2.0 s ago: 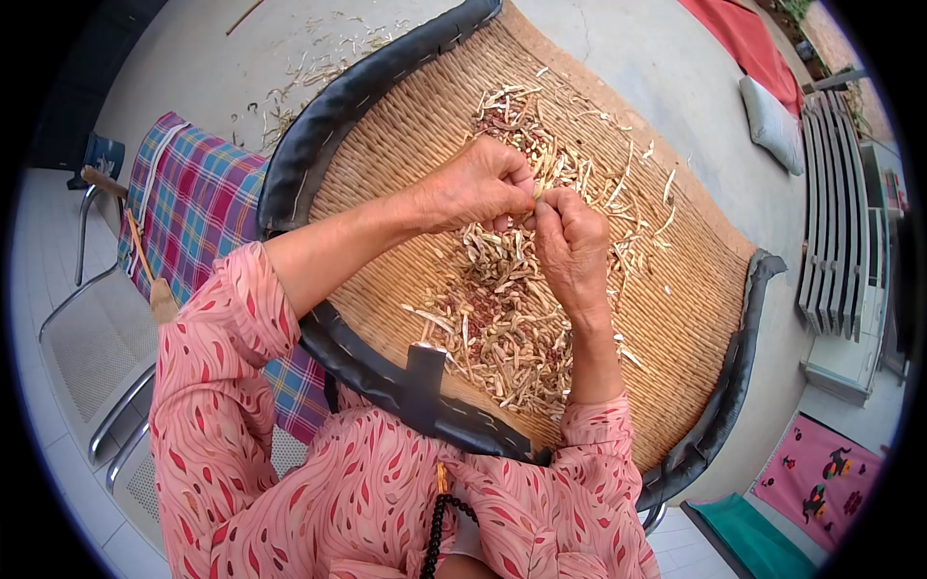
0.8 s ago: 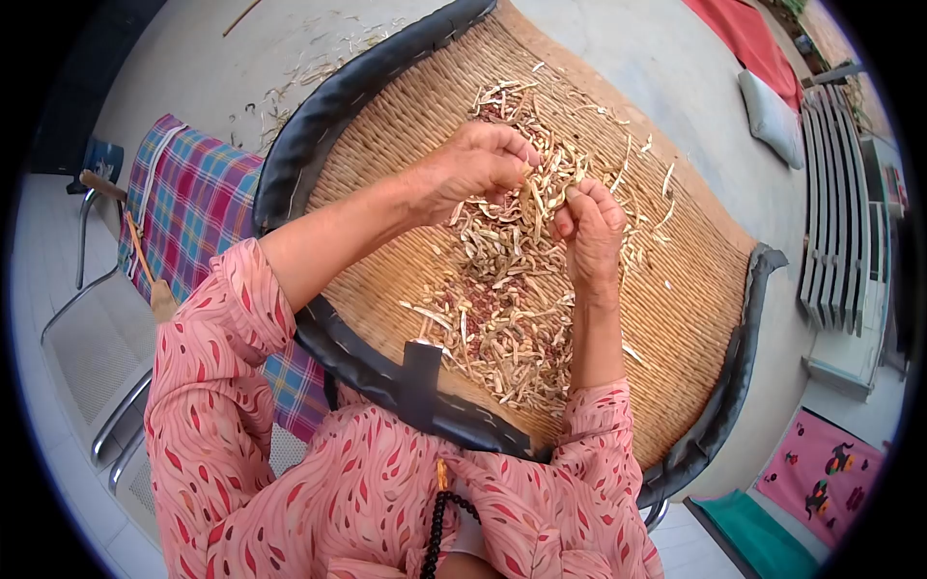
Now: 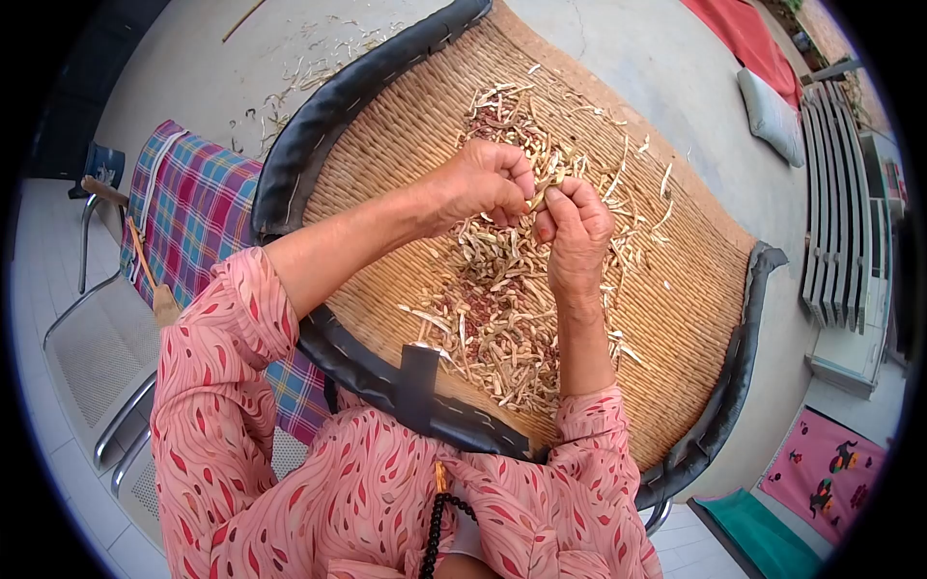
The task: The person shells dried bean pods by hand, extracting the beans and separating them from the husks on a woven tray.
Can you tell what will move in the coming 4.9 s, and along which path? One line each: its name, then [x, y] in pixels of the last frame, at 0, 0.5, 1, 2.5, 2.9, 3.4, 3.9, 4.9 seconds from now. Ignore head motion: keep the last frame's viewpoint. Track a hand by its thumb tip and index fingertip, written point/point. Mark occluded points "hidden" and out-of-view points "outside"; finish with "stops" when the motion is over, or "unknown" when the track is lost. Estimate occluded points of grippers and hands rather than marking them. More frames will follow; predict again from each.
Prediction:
pile of dried bean pods and beans: [521, 265] [521, 265] [521, 265] [521, 265] [521, 265] [525, 265] [518, 228] [529, 217]
left hand: [529, 204]/[528, 194] [512, 204]/[516, 198] [518, 204]/[533, 196] [542, 183]/[529, 182] [336, 12]/[303, 9] [364, 79]/[339, 70] stops
right hand: [552, 186]/[548, 194] [542, 193]/[539, 200] [570, 187]/[569, 198] [542, 184]/[550, 178] [522, 226]/[522, 233] [542, 421]/[508, 413] [436, 360]/[404, 330] [552, 336]/[583, 294]

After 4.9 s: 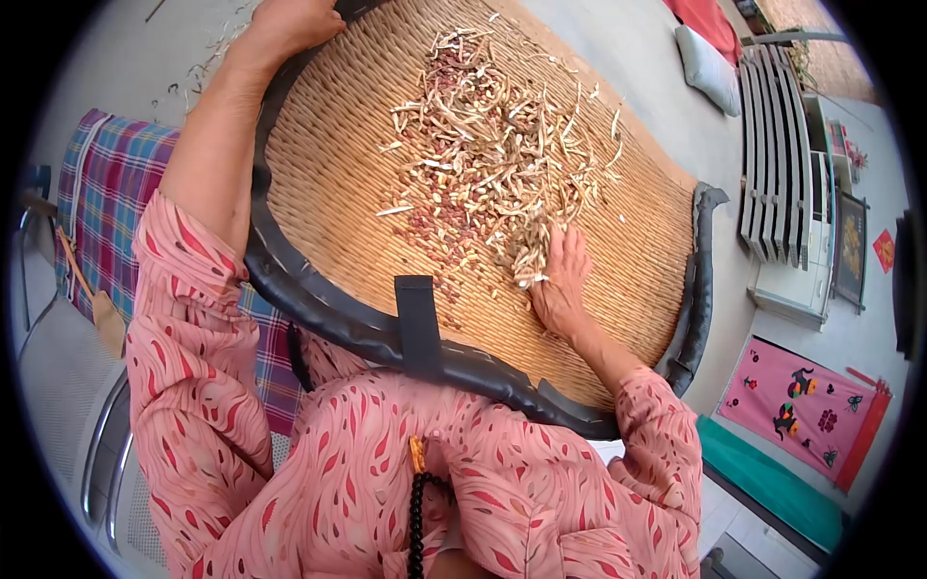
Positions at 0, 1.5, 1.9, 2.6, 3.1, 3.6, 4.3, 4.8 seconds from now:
woven winnowing tray with black rim: [472, 195] [474, 176] stops
pile of dried bean pods and beans: [492, 156] [485, 128] stops
dried bean pod: hidden hidden [462, 156] [486, 136] [507, 122] [513, 132] [498, 126] [512, 110]
left hand: [334, 14]/[311, 2] [413, 6]/[404, 5] [450, 74]/[462, 61] [473, 135]/[477, 134] [476, 120]/[486, 117] [470, 102]/[473, 102] [478, 83]/[485, 84] [513, 107]/[504, 105]
right hand: [528, 272]/[557, 226] [451, 210]/[457, 206] [466, 163]/[463, 157] [482, 146]/[478, 152] [520, 128]/[510, 133] [501, 139]/[506, 130] [498, 133]/[485, 129] [498, 123]/[483, 127]

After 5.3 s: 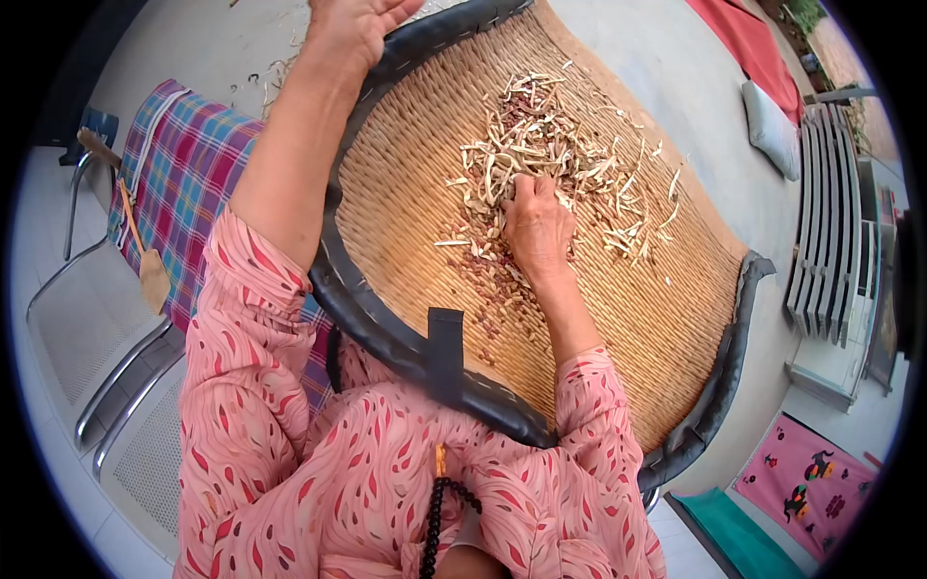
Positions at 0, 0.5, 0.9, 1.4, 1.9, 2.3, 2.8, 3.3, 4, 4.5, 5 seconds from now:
dried bean pod: hidden [545, 169] [556, 172] [577, 163] [576, 163] [573, 170] [569, 180] [588, 181] [588, 176] hidden hidden
left hand: outside [536, 144]/[523, 152] [553, 177]/[548, 172] [569, 165]/[566, 163] [573, 159]/[573, 153] [564, 172]/[569, 169] [560, 179]/[570, 175] [584, 183]/[594, 180] [589, 176]/[585, 183] outside [519, 97]/[531, 84]
right hand: [516, 199]/[525, 199] [552, 179]/[551, 172] [560, 176]/[561, 172] [579, 175]/[584, 164] [587, 176]/[587, 163] [573, 182]/[569, 177] [572, 186]/[564, 191] [591, 191]/[588, 196] [586, 184]/[580, 189] [527, 196]/[533, 202] [527, 200]/[523, 204]

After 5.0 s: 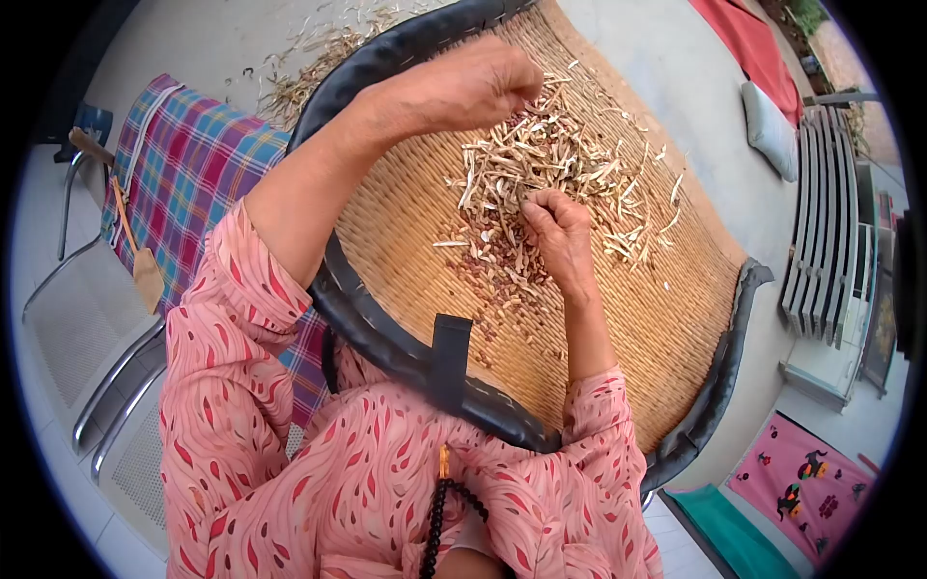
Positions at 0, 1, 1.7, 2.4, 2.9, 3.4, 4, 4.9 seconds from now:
dried bean pod: hidden hidden hidden hidden hidden [570, 191] [550, 168] hidden
left hand: [524, 100]/[537, 87] outside [543, 170]/[538, 168] outside [510, 9]/[514, 13] [562, 139]/[543, 134] [569, 144]/[570, 158] outside
right hand: [528, 205]/[524, 209] [466, 198]/[476, 202] [558, 172]/[556, 167] [551, 214]/[563, 224] [568, 214]/[574, 218] [569, 194]/[573, 204] [569, 178]/[561, 168] [540, 206]/[550, 203]

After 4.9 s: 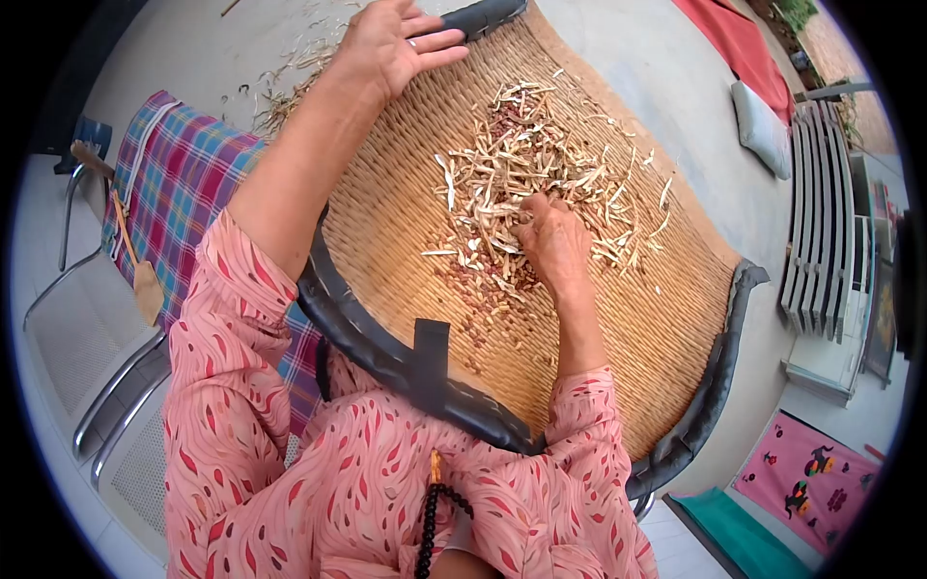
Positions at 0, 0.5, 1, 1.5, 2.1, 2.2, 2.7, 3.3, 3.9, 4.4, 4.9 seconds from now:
dried bean pod: hidden [551, 193] [546, 189] [558, 168] hidden hidden hidden hidden hidden hidden hidden
left hand: outside/[416, 11] [532, 131]/[527, 134] [538, 183]/[546, 186] [546, 157]/[547, 162] outside/[480, 12] [480, 18]/[489, 28] [538, 172]/[537, 174] [545, 162]/[536, 167] [516, 37]/[524, 48] outside/[467, 8] [544, 134]/[531, 127]
right hand: [526, 216]/[536, 213] [550, 195]/[546, 198] [565, 180]/[559, 180] [568, 175]/[561, 177] [500, 216]/[502, 219] [504, 210]/[506, 210] [535, 182]/[530, 184] [533, 184]/[530, 189] [553, 170]/[549, 164] [509, 188]/[518, 198] [547, 168]/[543, 179]

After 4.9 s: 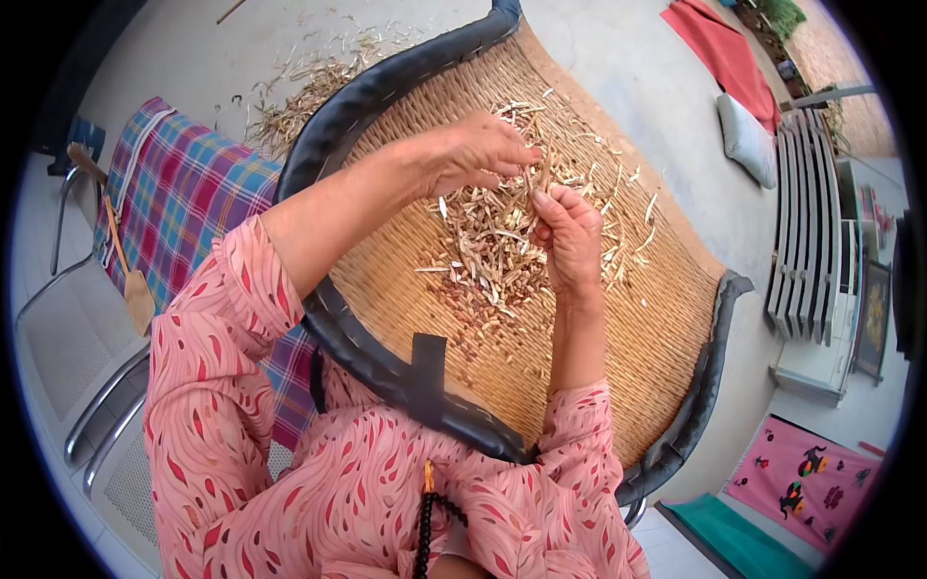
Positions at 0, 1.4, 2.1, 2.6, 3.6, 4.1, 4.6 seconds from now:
dried bean pod: hidden hidden hidden [548, 189] [546, 178] [552, 191] [567, 192]
left hand: [538, 158]/[525, 150] [475, 41]/[467, 28] [529, 109]/[539, 119] [522, 106]/[528, 113] [544, 193]/[526, 180] [543, 201]/[534, 198] [536, 167]/[525, 174]
right hand: [540, 190]/[536, 200] [515, 216]/[513, 218] [567, 182]/[574, 173] [543, 193]/[545, 192] [555, 179]/[551, 191] [559, 190]/[560, 212] [571, 190]/[572, 207]

